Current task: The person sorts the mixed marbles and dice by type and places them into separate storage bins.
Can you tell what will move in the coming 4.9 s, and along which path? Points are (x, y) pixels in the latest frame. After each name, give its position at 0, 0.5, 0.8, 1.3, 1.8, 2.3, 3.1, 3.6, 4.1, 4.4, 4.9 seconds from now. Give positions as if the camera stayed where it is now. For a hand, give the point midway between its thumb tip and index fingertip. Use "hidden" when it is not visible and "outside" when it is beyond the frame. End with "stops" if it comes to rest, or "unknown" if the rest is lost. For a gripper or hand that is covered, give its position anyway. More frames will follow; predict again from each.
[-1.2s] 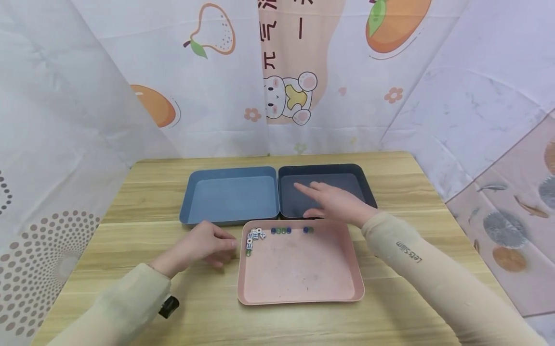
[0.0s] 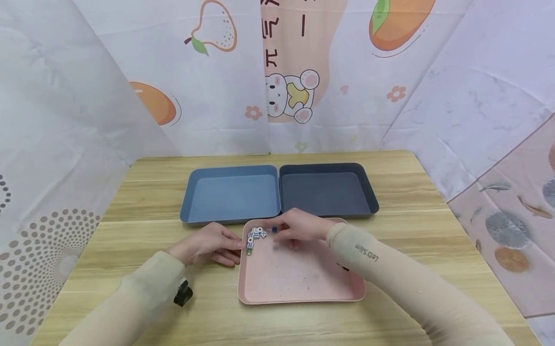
small white die: (263, 234) (263, 234) (263, 234) (264, 240) (263, 243) (264, 244) (289, 222) (299, 211) (308, 197) (314, 191) (329, 185)
right hand: (265, 234) (265, 241) (264, 242) (264, 245) (259, 250) (259, 249) (285, 223) (296, 212) (306, 199) (311, 192) (326, 186)

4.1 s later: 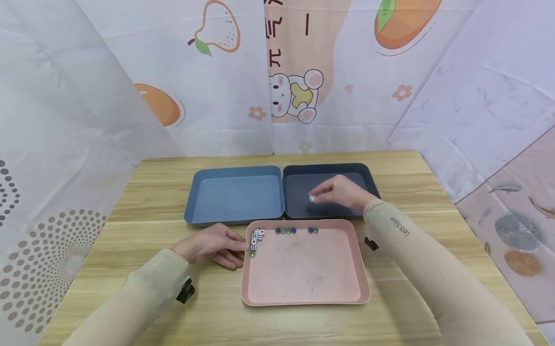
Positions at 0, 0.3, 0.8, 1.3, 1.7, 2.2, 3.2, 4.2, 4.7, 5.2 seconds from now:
small white die: (312, 198) (318, 192) (333, 186) (342, 187) stops
right hand: (310, 199) (315, 192) (330, 187) (340, 187) (342, 188) (339, 185) (313, 188) (284, 210) (270, 223) (261, 235)

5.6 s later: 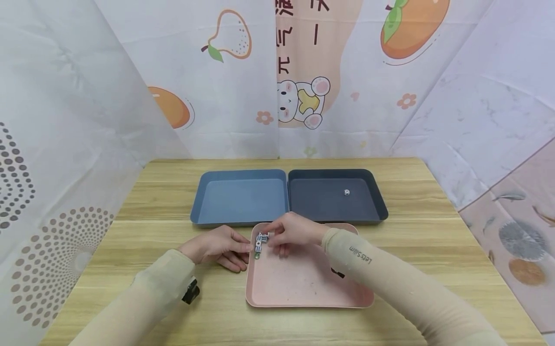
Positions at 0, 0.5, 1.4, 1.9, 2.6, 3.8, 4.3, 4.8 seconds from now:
small white die: (266, 235) (267, 235) (269, 235) (272, 241) (274, 238) (302, 208) (311, 199) (321, 193)
right hand: (261, 241) (261, 241) (263, 241) (267, 245) (271, 243) (298, 210) (308, 202) (320, 196)

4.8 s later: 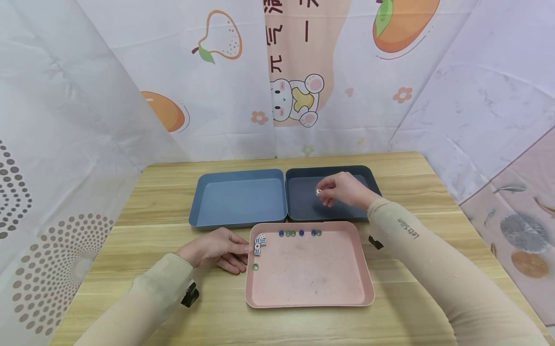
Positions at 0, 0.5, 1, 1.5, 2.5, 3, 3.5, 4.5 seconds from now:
small white die: (318, 191) (326, 189) (331, 190) (338, 193) (347, 194) (347, 195) (347, 196) hidden
right hand: (316, 194) (325, 191) (330, 192) (337, 195) (347, 197) (347, 197) (346, 195) (305, 202)

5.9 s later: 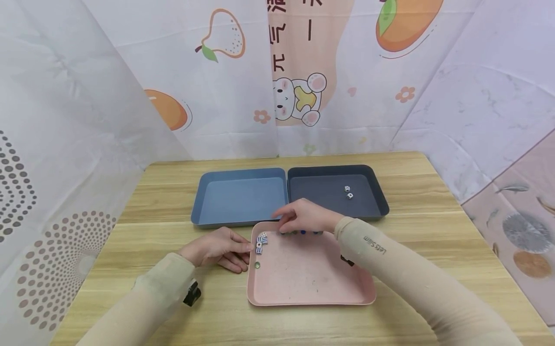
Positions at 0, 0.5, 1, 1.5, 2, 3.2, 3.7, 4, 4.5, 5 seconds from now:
right hand: (273, 226) (269, 233) (267, 237) (264, 237) (262, 240) (261, 249) (263, 250) (263, 250) (264, 249) (268, 244)

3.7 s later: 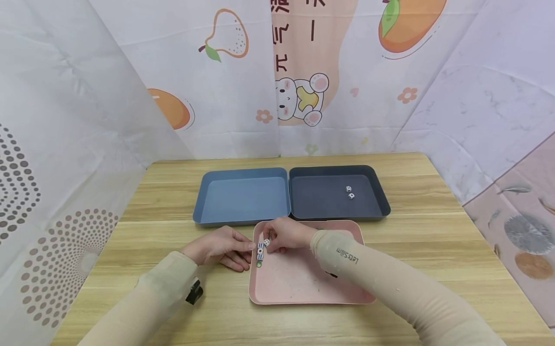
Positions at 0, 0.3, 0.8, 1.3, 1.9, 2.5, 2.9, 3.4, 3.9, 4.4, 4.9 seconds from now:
small white die: (266, 242) (267, 242) (268, 241) (274, 238) (289, 223) (301, 208) (309, 200) (319, 195) (328, 193) (333, 193) (336, 195)
right hand: (264, 249) (265, 249) (265, 248) (270, 244) (286, 228) (299, 212) (307, 204) (318, 199) (327, 197) (332, 197) (335, 199)

